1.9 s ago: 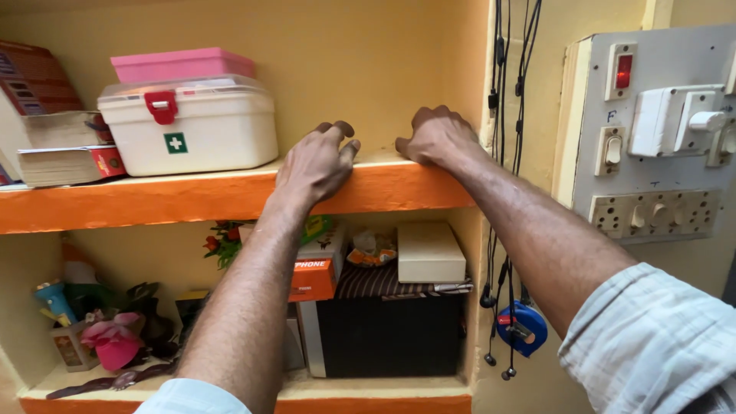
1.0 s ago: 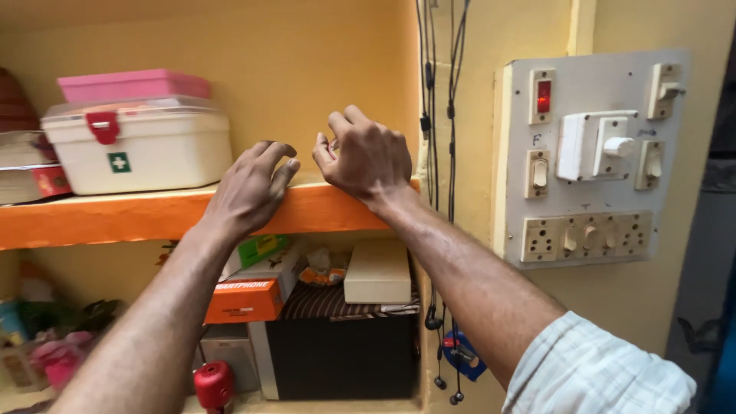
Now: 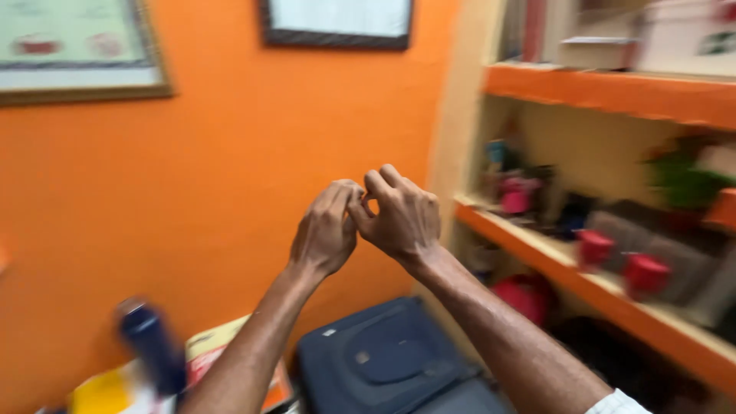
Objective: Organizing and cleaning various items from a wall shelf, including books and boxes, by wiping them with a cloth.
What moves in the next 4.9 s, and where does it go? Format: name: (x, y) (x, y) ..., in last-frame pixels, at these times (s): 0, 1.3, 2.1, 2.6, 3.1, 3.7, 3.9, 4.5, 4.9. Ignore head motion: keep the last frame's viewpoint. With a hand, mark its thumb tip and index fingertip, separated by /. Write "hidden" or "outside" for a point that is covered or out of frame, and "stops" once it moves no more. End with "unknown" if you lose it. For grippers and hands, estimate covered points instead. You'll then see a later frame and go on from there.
white first aid box with pink box on top: (690, 34) (690, 34) (690, 34) (690, 34) (690, 34) (690, 34) (690, 34) outside outside
left hand: (358, 204)/(358, 192) outside outside (227, 363)/(240, 353) (436, 286)/(448, 272) (718, 96)/(710, 58) (731, 60)/(714, 24) outside outside
right hand: (354, 191)/(375, 196) outside outside (240, 389)/(240, 381) (456, 311)/(452, 300) outside outside outside outside

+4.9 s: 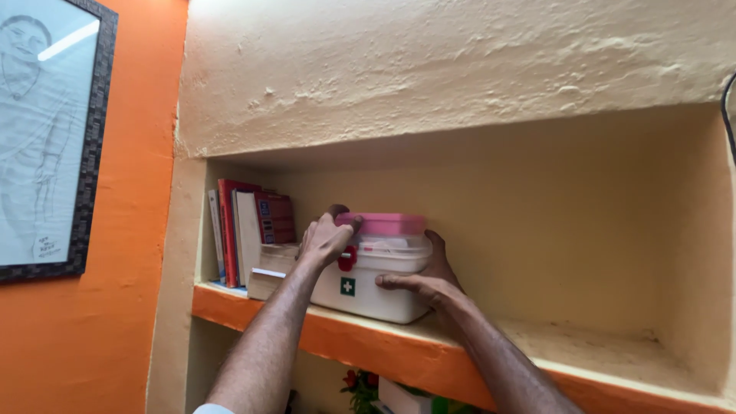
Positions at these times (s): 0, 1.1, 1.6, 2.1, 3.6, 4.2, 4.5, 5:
white first aid box with pink box on top: (374, 268) (277, 294) outside hidden outside hidden hidden hidden
left hand: (359, 218)/(343, 209) (230, 273)/(221, 249) outside unknown
right hand: (382, 285)/(429, 231) (242, 388)/(313, 280) outside unknown

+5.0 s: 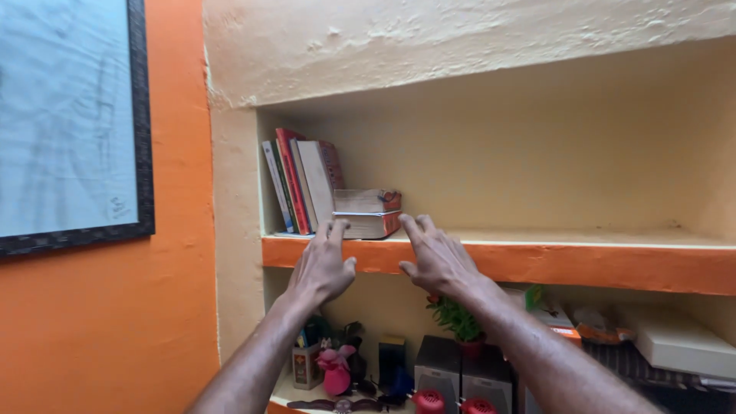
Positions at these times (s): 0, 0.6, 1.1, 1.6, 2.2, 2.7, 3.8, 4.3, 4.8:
stack of two small thick books: (367, 214) (363, 209) (358, 210) (366, 215) (372, 216) (379, 218) (373, 218) (383, 221) (382, 260)
left hand: (352, 261)/(346, 224) (383, 230)/(344, 192) (389, 232)/(348, 206) (391, 237)/(349, 206) (385, 236)/(356, 219) (387, 239)/(355, 220) (360, 246)/(353, 220) (365, 245)/(362, 219) (367, 298)/(356, 274)
right hand: (403, 266)/(407, 215) (387, 214)/(383, 180) (354, 206)/(369, 188) (369, 213)/(377, 193) (379, 213)/(386, 195) (395, 226)/(396, 192) (401, 226)/(386, 195) (403, 233)/(400, 198) (416, 272)/(404, 236)

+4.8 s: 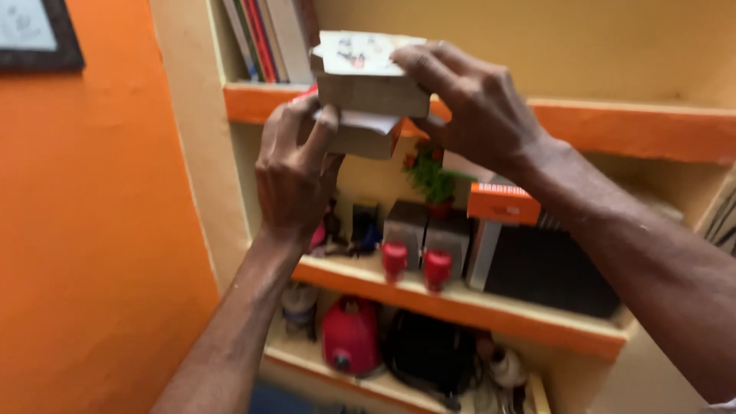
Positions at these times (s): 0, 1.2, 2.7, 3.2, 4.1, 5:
stack of two small thick books: (366, 92) outside hidden hidden hidden hidden
bundle of books with red covers: (271, 39) (271, 39) (271, 39) (271, 39) (276, 31) (228, 9)
right hand: (405, 114)/(396, 61) outside (424, 315)/(413, 296) (370, 127)/(368, 88) (292, 84)/(323, 46) (280, 85)/(293, 22)

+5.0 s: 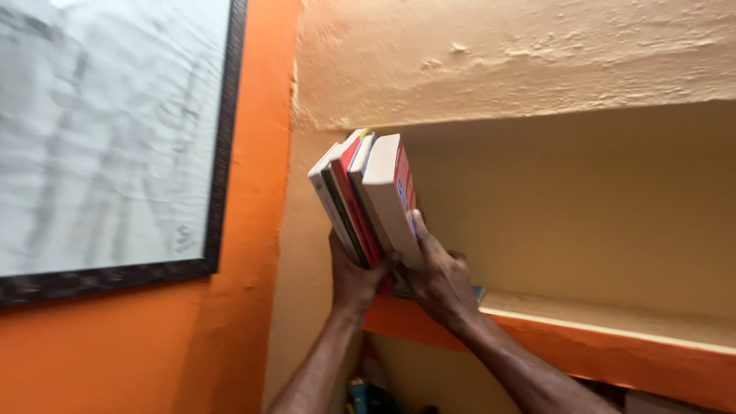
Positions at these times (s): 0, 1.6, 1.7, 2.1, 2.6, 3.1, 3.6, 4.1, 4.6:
bundle of books with red covers: (368, 201) outside outside outside outside outside stops
right hand: (398, 265)/(421, 211) outside outside unknown

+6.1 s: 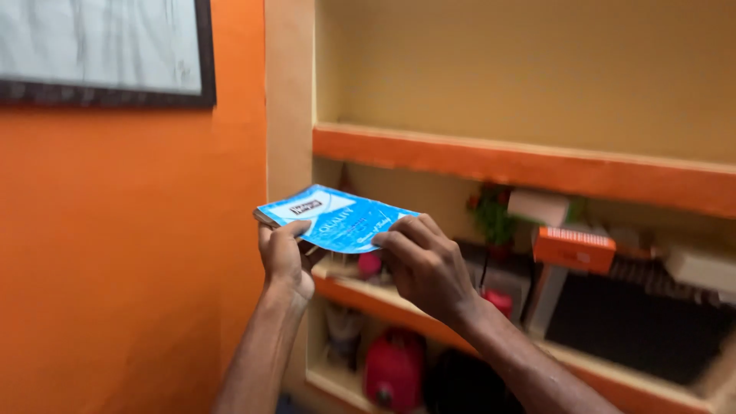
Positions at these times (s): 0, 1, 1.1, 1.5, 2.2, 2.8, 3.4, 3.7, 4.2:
thin blue notebook: (337, 219) outside outside outside outside outside outside outside outside
left hand: (308, 219)/(297, 202) outside outside outside outside outside outside outside outside
right hand: (380, 252)/(379, 242) outside outside outside outside outside outside outside outside

